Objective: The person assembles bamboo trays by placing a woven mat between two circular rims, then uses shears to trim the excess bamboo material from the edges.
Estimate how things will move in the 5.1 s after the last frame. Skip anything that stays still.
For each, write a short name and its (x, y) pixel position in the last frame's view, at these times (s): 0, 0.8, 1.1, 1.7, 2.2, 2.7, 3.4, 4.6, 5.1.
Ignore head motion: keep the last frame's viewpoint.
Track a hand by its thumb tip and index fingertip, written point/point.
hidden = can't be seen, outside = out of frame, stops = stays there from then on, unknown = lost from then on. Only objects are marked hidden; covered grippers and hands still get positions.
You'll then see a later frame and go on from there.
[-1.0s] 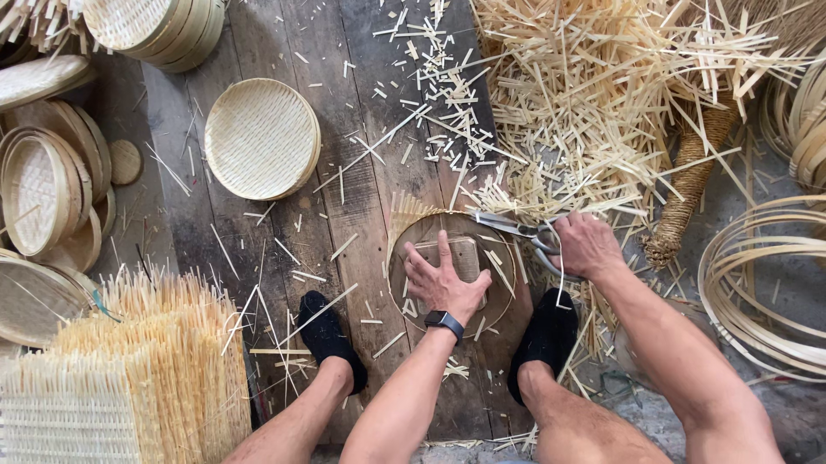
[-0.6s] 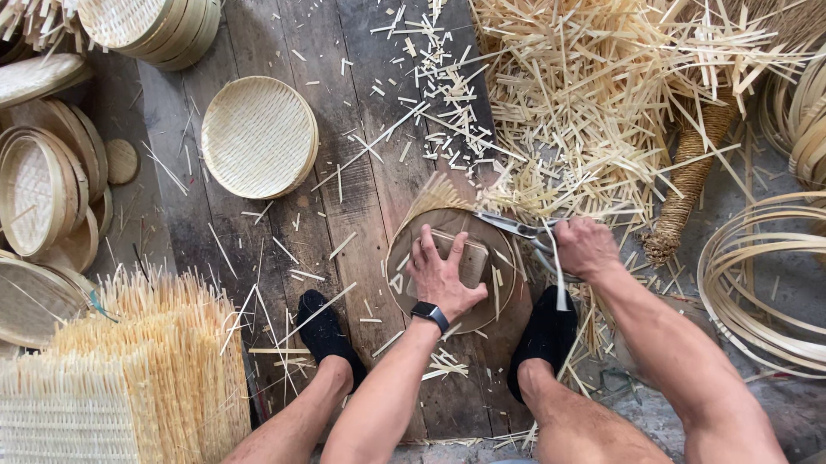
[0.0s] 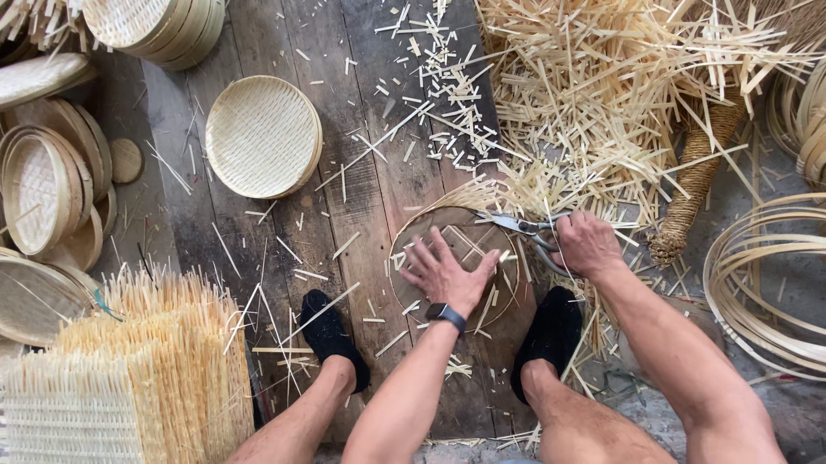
large metal shears: (530, 229) (526, 238) (519, 231) (517, 227) (518, 228) (613, 193) (567, 230) stops
round woven bamboo tray: (454, 271) (454, 275) (456, 275) (457, 276) (455, 276) (456, 278) (459, 275) (456, 288) (463, 265)
left hand: (493, 257)/(426, 225) (494, 279)/(456, 226) (495, 286)/(467, 230) (488, 310)/(495, 249) (473, 323)/(500, 271) (482, 276)/(489, 240) (484, 227)/(475, 219) (398, 266)/(392, 273) (407, 283)/(409, 290)
right hand: (551, 236)/(570, 232) (544, 256)/(564, 240) (547, 248)/(563, 225) (553, 242)/(559, 224) (549, 243)/(561, 229) (582, 223)/(640, 216) (510, 262)/(517, 261) (513, 290)/(526, 295) (521, 270)/(525, 270)

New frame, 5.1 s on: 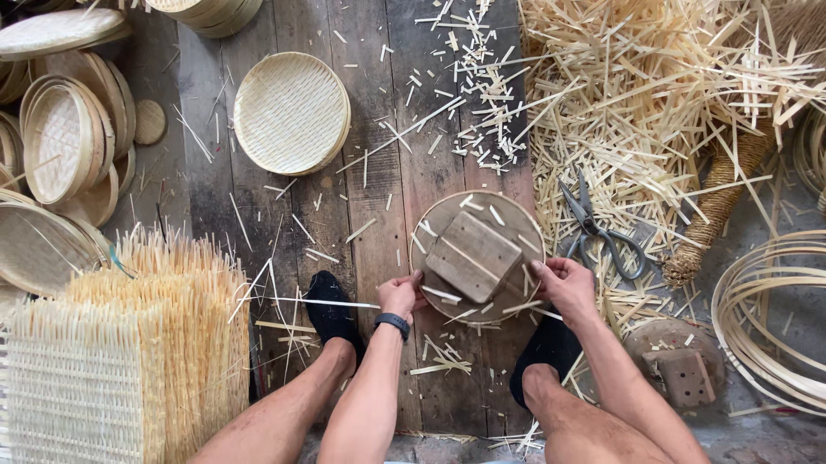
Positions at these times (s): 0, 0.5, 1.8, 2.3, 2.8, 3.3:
round wooden mold with block handle: (476, 255) (472, 249) (507, 199) (545, 253) (495, 235) (540, 238)
round woven bamboo tray: (476, 258) (472, 250) (502, 183) (424, 206) (410, 212) (464, 232)
left hand: (417, 271)/(418, 279) (438, 283)/(441, 284) (451, 205)/(456, 185) (362, 189)/(378, 193) (330, 181)/(349, 185) (462, 219)/(447, 196)
right hand: (534, 268)/(537, 269) (524, 277)/(527, 280) (482, 250)/(562, 189) (580, 277)/(559, 251) (535, 262)/(511, 265) (549, 298)/(568, 280)

